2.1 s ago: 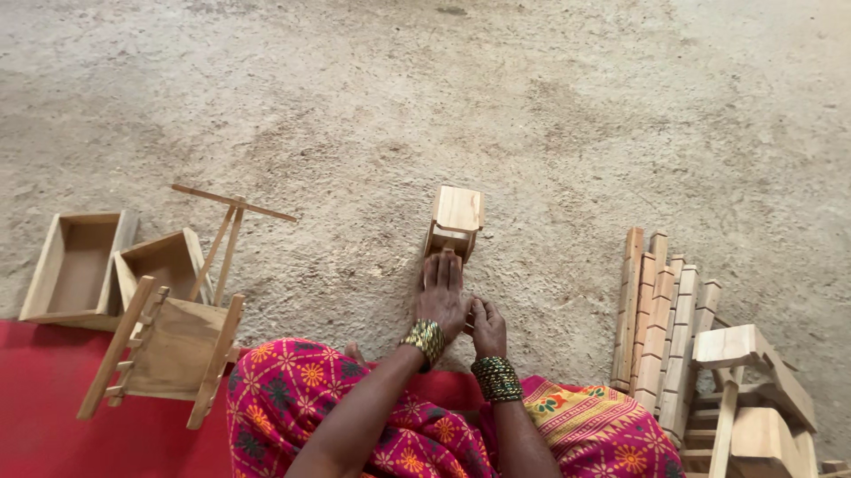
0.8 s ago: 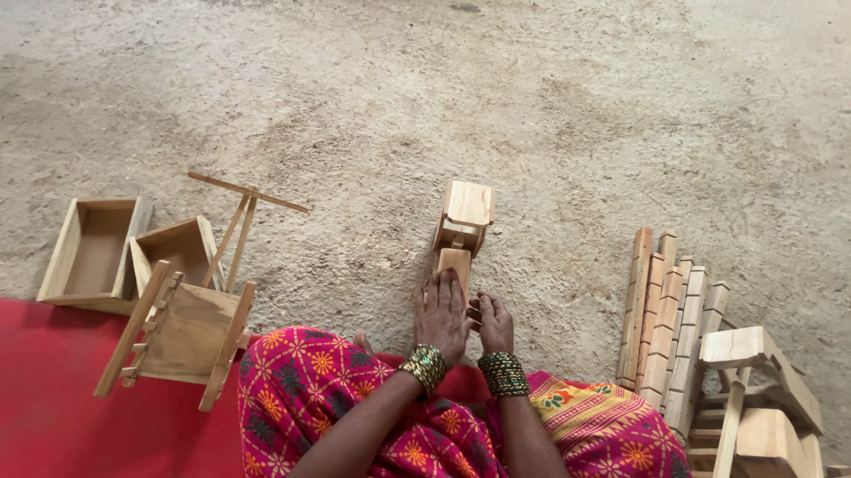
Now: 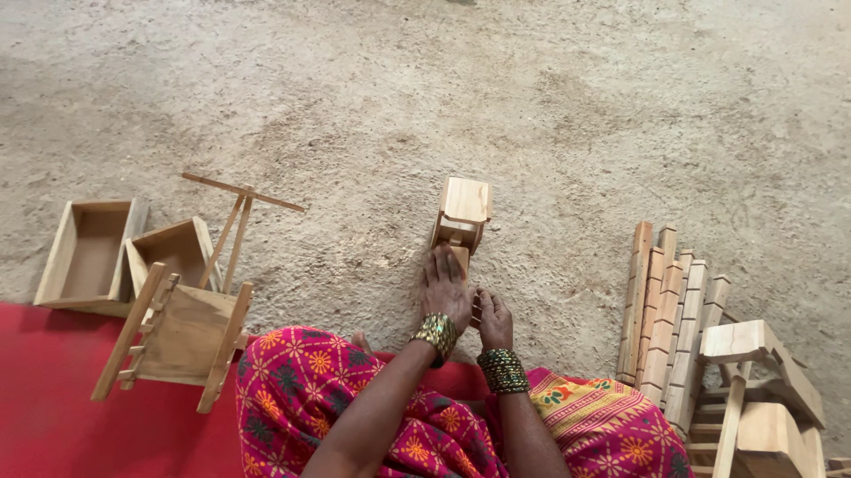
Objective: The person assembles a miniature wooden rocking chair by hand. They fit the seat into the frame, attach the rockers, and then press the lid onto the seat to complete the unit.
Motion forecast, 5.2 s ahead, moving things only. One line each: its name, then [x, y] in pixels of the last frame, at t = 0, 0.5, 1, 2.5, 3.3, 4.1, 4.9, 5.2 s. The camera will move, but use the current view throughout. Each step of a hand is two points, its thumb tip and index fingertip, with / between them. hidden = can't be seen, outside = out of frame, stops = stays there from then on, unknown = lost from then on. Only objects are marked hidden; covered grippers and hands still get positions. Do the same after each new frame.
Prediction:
left hand: [471, 287]/[447, 247] [477, 305]/[458, 263] [476, 272]/[452, 234] [461, 300]/[460, 266] [474, 291]/[464, 258] [472, 297]/[474, 251] [474, 302]/[472, 246] [465, 304]/[479, 268]

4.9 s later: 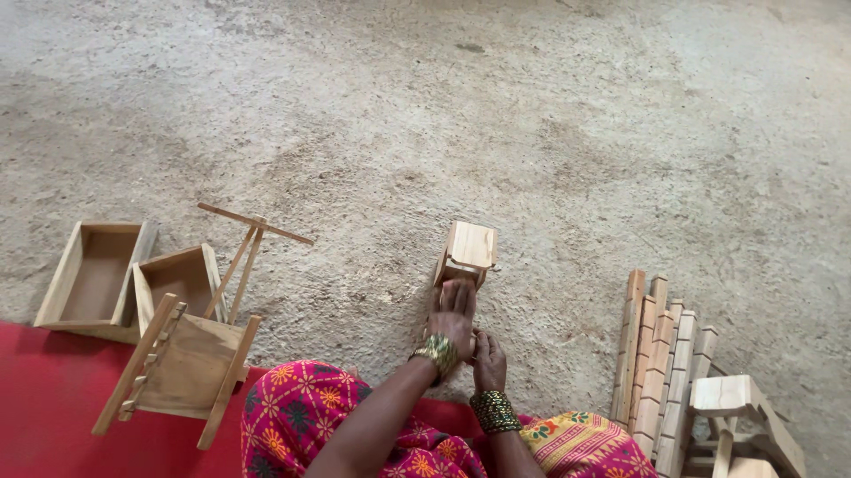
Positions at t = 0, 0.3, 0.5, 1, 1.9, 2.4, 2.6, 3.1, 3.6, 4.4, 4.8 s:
left hand: [469, 336]/[470, 281] [460, 338]/[476, 303] [473, 336]/[476, 309] [466, 341]/[466, 319] [458, 345]/[463, 303] [438, 319]/[452, 304] [431, 323]/[436, 309] [429, 310]/[438, 318] [426, 306]/[436, 316] [413, 300]/[434, 320] [427, 305]/[438, 319]
right hand: [483, 328]/[470, 323] [489, 327]/[475, 321] [499, 328]/[486, 322] [493, 326]/[482, 320] [470, 322]/[470, 307] [436, 322]/[447, 296] [430, 328]/[443, 301] [417, 347]/[439, 309] [450, 319]/[476, 296] [436, 319]/[439, 293] [461, 310]/[476, 289]

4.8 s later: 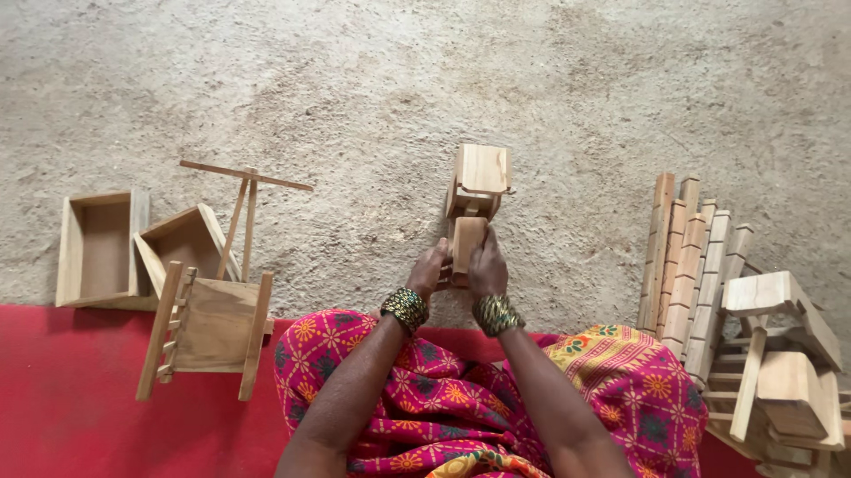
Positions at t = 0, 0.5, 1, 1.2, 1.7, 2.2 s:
left hand: [442, 236]/[454, 249] [445, 236]/[459, 254] [436, 232]/[448, 241] [438, 231]/[451, 241] [437, 231]/[450, 242] [462, 244]/[454, 236]
right hand: [477, 237]/[490, 214] [442, 257]/[457, 214] [442, 265]/[461, 216] [441, 290]/[453, 233] [440, 277]/[452, 226] [483, 253]/[476, 246]

